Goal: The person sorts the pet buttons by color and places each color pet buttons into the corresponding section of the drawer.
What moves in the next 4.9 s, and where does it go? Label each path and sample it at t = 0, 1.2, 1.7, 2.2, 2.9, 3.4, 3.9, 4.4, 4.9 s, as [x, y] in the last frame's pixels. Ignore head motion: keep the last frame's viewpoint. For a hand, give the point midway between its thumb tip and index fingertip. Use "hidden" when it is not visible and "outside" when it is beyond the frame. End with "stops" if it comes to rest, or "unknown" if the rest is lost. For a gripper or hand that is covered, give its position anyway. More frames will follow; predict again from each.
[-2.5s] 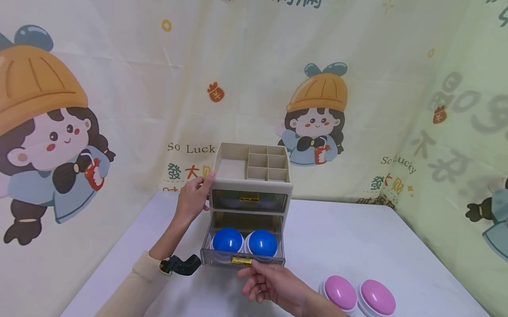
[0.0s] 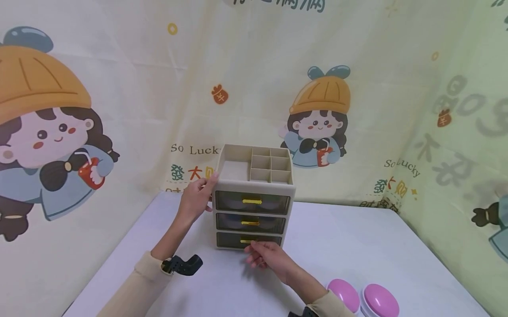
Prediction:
translucent drawer with yellow handle: [248, 240] [246, 248] [245, 261] stops
right hand: [247, 250] [246, 259] [244, 281] [242, 294] [248, 301] [268, 301] [280, 298] [298, 289] [318, 284]

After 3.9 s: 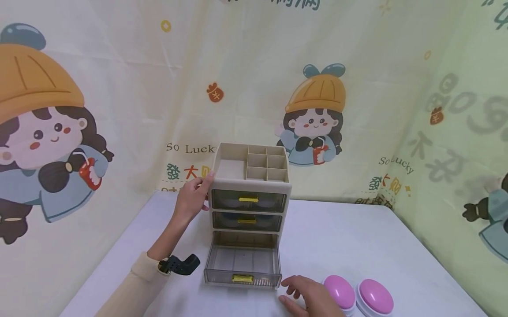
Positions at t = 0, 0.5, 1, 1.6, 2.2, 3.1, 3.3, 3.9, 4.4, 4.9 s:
pink pet button with white base: [340, 292] [340, 292] [340, 292] [340, 292] [336, 291] [335, 281] [334, 278] [313, 281] [293, 271] [280, 267]
right hand: [280, 299] [298, 289] [318, 283] [331, 284] [329, 293] [335, 280] [333, 277] [310, 283] [287, 271] [275, 266]

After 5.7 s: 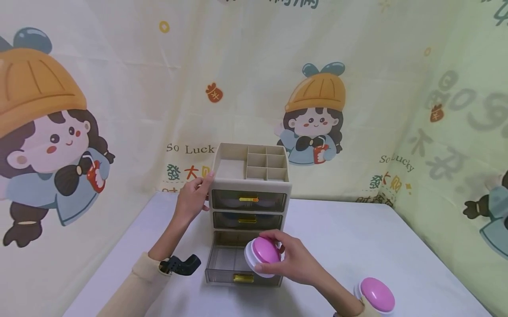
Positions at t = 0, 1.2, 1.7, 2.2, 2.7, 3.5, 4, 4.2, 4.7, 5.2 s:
pink pet button with white base: [264, 255] [243, 250] [235, 250] [231, 254] [229, 260] stops
right hand: [256, 255] [235, 249] [228, 250] [223, 255] [223, 256] [232, 255] [252, 261] [256, 265] [277, 262] [303, 262]

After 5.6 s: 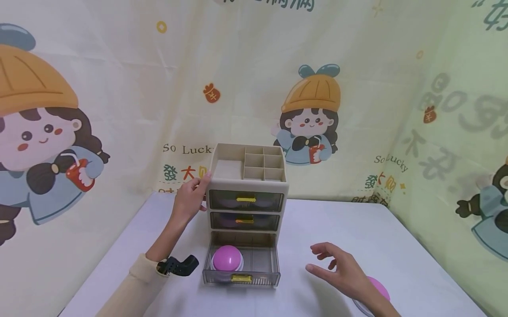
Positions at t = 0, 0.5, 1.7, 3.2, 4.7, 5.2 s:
pink pet button with white base: [376, 291] [376, 291] [376, 291] [370, 292] [341, 280] [322, 268]
right hand: [309, 262] [324, 270] [369, 284] [363, 292] [335, 282] [316, 270]

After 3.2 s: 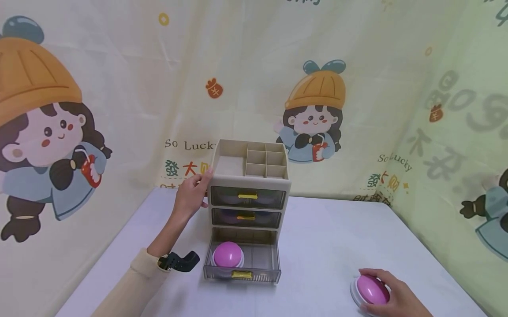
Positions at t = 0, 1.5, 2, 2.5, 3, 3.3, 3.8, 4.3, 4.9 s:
pink pet button with white base: [371, 292] [342, 280] [323, 268] [310, 259] [296, 252] [289, 251] [272, 249] [262, 249] [260, 250]
right hand: [363, 291] [335, 281] [317, 268] [303, 261] [288, 257] [279, 255] [262, 252] [252, 253] [250, 253]

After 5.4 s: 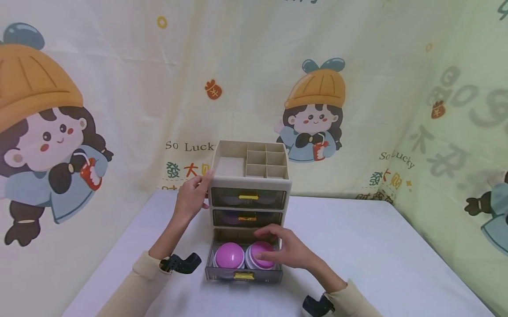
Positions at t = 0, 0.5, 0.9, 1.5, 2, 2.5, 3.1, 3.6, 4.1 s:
translucent drawer with yellow handle: [244, 263] [244, 263] [244, 263] [244, 263] [244, 263] [241, 256] [244, 249] [243, 233] [243, 231]
right hand: [256, 248] [268, 234] [263, 254] [250, 290] [248, 296] [238, 279] [242, 262] [242, 239] [245, 238]

